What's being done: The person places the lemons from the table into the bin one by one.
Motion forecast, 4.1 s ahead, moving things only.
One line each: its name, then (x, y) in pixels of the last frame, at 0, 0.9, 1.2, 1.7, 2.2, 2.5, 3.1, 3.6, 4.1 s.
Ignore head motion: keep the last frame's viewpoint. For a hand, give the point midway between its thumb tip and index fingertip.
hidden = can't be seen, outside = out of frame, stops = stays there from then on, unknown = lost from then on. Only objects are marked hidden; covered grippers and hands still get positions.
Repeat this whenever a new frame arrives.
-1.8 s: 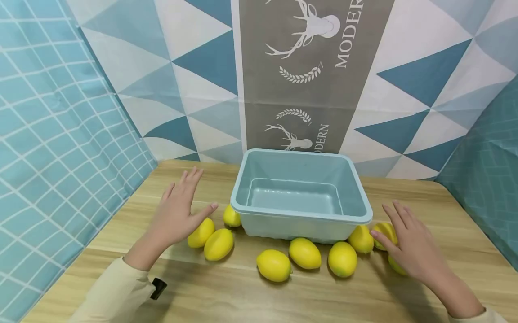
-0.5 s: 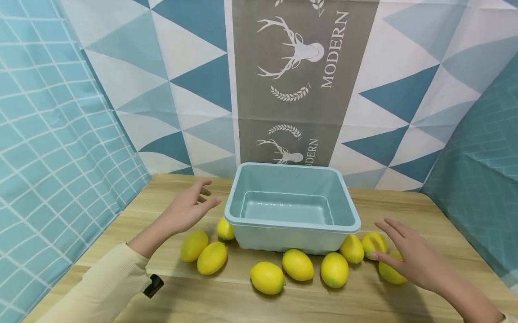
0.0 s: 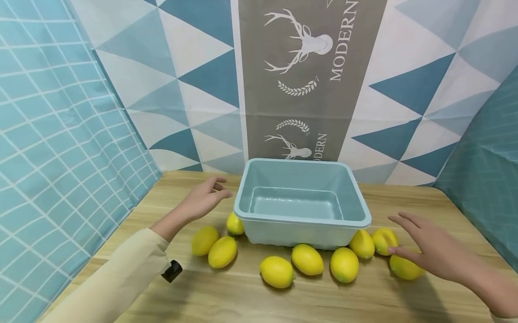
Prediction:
left hand: (224, 186) (233, 179) (235, 178) (236, 176) (239, 177) (239, 178) stops
right hand: (386, 237) (391, 247) (394, 248) (394, 255) (398, 260) (402, 262) (403, 264) (404, 270) (402, 271)

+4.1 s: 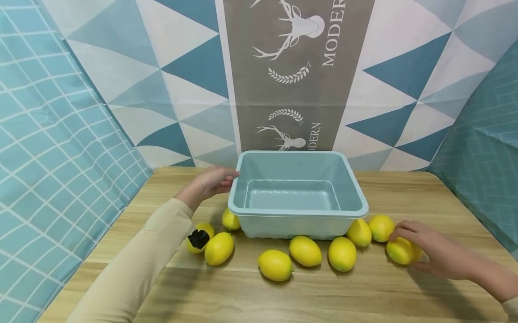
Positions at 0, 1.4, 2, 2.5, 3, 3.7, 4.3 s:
yellow lemon: (403, 250) (406, 267) (403, 261) (400, 246) (398, 229) (394, 215) (396, 205)
right hand: (400, 260) (401, 276) (398, 270) (396, 256) (392, 237) (390, 223) (394, 214)

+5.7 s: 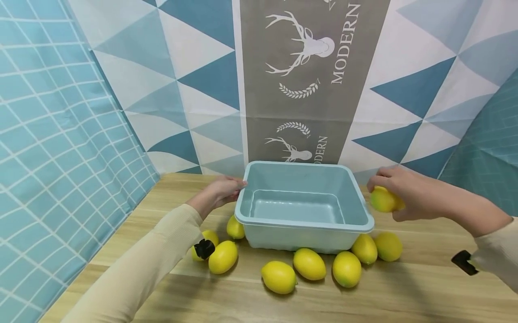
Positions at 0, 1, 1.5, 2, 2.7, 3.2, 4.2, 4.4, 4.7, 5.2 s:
yellow lemon: (385, 199) (375, 191) (355, 193) (338, 185) (327, 180) (326, 191) (322, 205) (318, 207) (322, 210) (317, 226)
right hand: (381, 209) (348, 189) (325, 185) (312, 177) (305, 177) (304, 189) (306, 200) (305, 202) (306, 204) (307, 199)

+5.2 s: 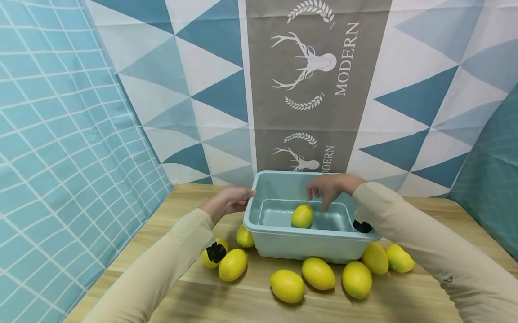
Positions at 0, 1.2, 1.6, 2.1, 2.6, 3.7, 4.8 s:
right hand: (314, 206) (332, 209) (341, 212) (344, 211) (345, 204) (381, 207) (394, 234)

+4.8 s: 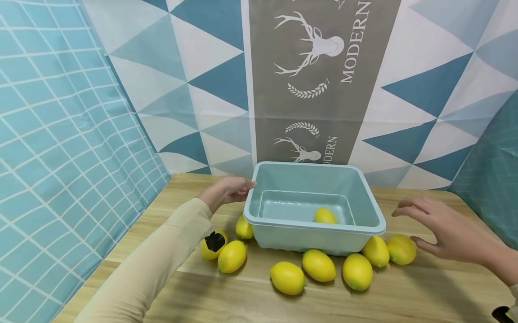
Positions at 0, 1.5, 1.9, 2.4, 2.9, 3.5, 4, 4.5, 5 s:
yellow lemon: (401, 249) (402, 251) (400, 252) (401, 252) (411, 255) (417, 256) (418, 247) (417, 233) (422, 228)
right hand: (400, 229) (399, 257) (396, 257) (394, 258) (398, 259) (406, 260) (410, 252) (409, 241) (414, 235)

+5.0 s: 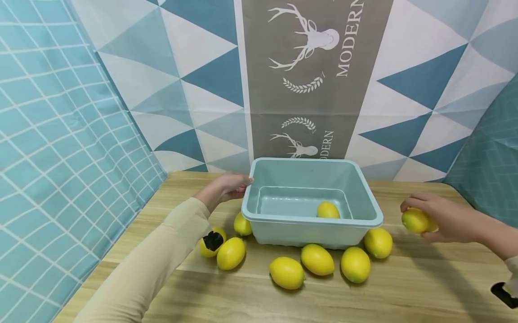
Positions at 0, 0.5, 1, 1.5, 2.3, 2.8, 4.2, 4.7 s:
yellow lemon: (418, 221) (418, 216) (418, 213) (420, 206) (417, 204) (412, 193) (360, 166) (331, 168)
right hand: (411, 228) (410, 224) (409, 221) (412, 214) (413, 213) (407, 202) (356, 173) (323, 174)

